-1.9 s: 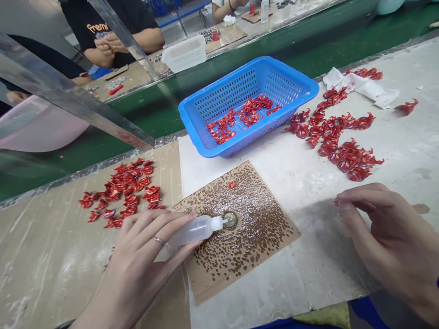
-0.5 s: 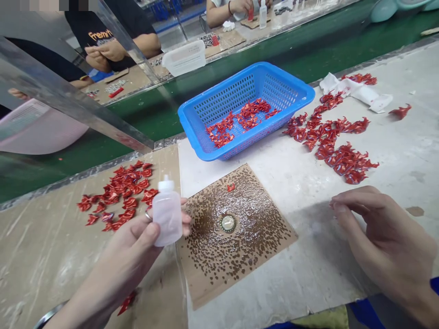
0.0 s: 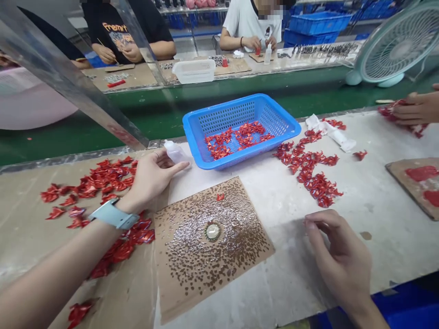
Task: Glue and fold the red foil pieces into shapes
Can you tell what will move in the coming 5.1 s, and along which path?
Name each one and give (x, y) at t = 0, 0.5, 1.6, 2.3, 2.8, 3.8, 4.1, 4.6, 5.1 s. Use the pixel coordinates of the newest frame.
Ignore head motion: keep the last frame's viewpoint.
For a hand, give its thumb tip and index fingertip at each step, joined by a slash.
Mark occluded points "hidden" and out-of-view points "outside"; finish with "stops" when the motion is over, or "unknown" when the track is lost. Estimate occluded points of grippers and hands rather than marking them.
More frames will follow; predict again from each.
blue plastic basket: (240, 131) (240, 131) (238, 118) (227, 102) (212, 91) (215, 111) (223, 119) (230, 121) (231, 123)
bunch of small red pieces: (239, 140) (239, 140) (228, 126) (224, 119) (216, 112) (208, 135) (248, 129) (231, 137) (233, 148)
left hand: (188, 151)/(188, 150) (178, 151)/(159, 140) (205, 109)/(196, 107) (190, 97)/(181, 98) (174, 87)/(171, 95) (152, 114)/(150, 95) (173, 113)/(165, 107) (178, 113)/(176, 112) (181, 116)/(179, 117)
right hand: (309, 222)/(305, 222) (268, 164)/(263, 152) (234, 123)/(232, 114) (242, 133)/(235, 132) (253, 170)/(249, 158) (200, 127)/(198, 115) (190, 148)/(181, 136) (194, 143)/(187, 133) (195, 140)/(188, 129)

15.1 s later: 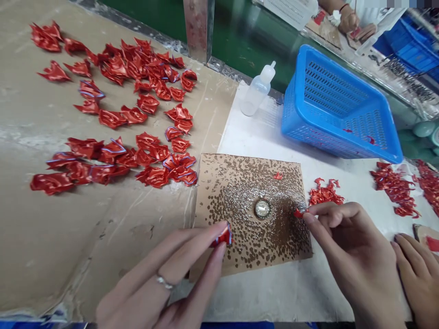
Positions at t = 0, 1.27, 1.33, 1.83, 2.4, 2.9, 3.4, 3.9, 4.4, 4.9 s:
folded red foil piece: (222, 238) (264, 243) (265, 244) (306, 234) hidden hidden (363, 223) stops
small red foil piece: (299, 214) (281, 241) (282, 241) (325, 235) hidden hidden (369, 222) stops
folded red foil piece: (185, 176) (185, 176) (185, 176) (185, 176) (185, 176) (187, 169) (169, 202) (178, 207) (180, 212) (186, 224)
small red foil piece: hidden hidden hidden hidden hidden hidden hidden (321, 228) (267, 210) (284, 215)
left hand: (209, 247)/(219, 229) (253, 253)/(263, 276) (253, 254)/(264, 278) unknown
right hand: (308, 215)/(328, 232) (279, 243)/(292, 260) (279, 243)/(292, 260) (323, 236)/(343, 251) (344, 227)/(337, 220) (326, 219)/(317, 216) (332, 237)/(329, 232) (323, 232)/(318, 225) (276, 207)/(275, 211) (290, 208)/(301, 215)

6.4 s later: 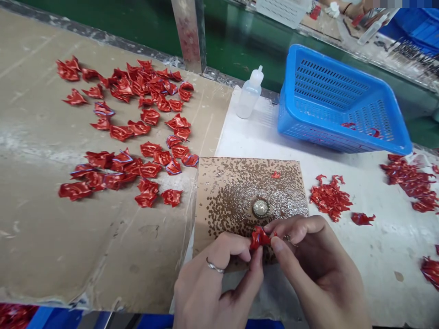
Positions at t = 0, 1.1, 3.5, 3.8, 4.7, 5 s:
folded red foil piece: (259, 239) (366, 217) hidden hidden hidden hidden
small red foil piece: (272, 237) (376, 216) hidden hidden hidden hidden
folded red foil piece: (171, 196) (171, 196) (169, 228) (169, 227) (169, 224) (169, 223)
small red foil piece: hidden hidden (318, 219) (287, 211) (274, 211) (284, 221)
right hand: (275, 237)/(289, 247) (367, 219)/(374, 226) (325, 224)/(315, 218) (293, 212)/(283, 208) (278, 206)/(269, 203) (281, 215)/(276, 212)

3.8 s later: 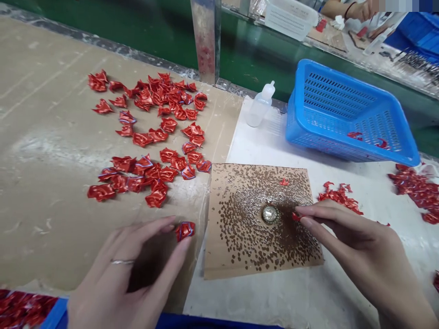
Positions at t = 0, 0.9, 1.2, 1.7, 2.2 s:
folded red foil piece: (184, 228) (185, 225) (185, 225) (261, 240) (262, 241)
small red foil piece: (297, 217) (284, 217) (294, 226) (289, 244) (275, 240)
right hand: (303, 218)/(294, 214) (287, 211)/(278, 208) (292, 221)/(286, 217) (293, 243)/(296, 240) (278, 239)/(272, 237)

